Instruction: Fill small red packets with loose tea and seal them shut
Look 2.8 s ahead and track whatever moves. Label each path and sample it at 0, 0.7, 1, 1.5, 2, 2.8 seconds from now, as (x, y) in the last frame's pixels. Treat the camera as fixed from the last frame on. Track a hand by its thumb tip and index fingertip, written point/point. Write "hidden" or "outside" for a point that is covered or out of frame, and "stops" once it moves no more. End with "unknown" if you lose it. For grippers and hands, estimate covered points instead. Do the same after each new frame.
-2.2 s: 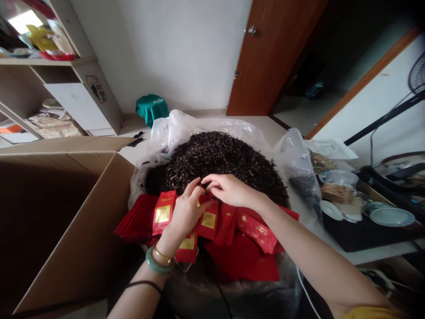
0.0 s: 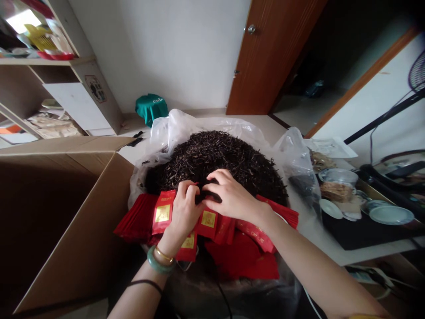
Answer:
left hand: (199, 196)/(199, 195) (195, 197)/(202, 185) (198, 193)/(200, 184) stops
right hand: (203, 199)/(202, 190) (202, 201)/(201, 193) (205, 187)/(201, 188) (213, 187)/(205, 185) (212, 177)/(208, 176) (201, 196)/(198, 191)

